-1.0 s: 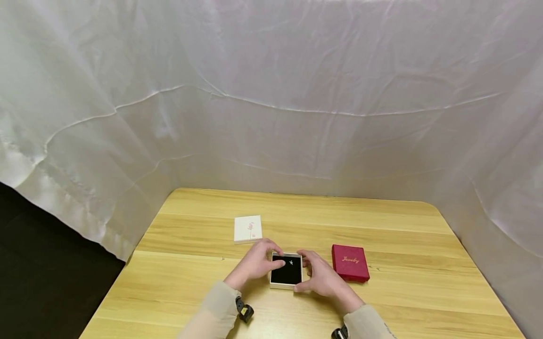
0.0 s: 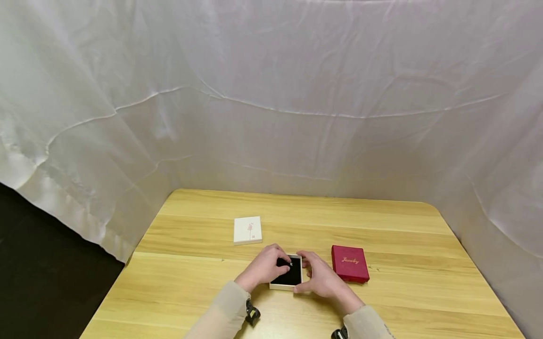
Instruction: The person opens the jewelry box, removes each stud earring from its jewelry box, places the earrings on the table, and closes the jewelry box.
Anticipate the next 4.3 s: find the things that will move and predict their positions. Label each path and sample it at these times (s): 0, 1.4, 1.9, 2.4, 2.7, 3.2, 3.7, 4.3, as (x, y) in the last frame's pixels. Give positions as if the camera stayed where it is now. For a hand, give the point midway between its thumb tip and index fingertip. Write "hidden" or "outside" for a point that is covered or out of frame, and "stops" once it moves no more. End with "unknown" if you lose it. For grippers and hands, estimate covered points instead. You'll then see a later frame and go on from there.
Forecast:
left hand: (291, 266) (292, 266) (291, 265) (292, 267) (291, 268) (285, 267) (263, 258) (233, 253)

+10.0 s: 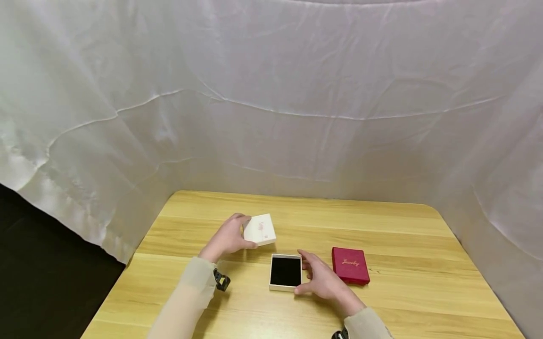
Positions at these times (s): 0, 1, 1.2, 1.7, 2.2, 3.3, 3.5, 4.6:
white box lid with pink print: hidden (279, 253) (283, 256) (285, 259) (287, 264) (287, 267) stops

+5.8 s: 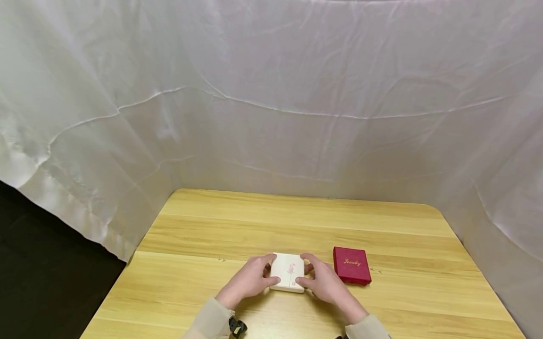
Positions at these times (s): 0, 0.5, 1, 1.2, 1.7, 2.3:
white box lid with pink print: (288, 270) (285, 269) (266, 264) (260, 262) (250, 260) (245, 259)
left hand: (280, 267) (276, 264) (259, 259) (253, 258) (242, 255) (238, 255)
right hand: (299, 268) (296, 266) (278, 263) (272, 261) (261, 258) (257, 258)

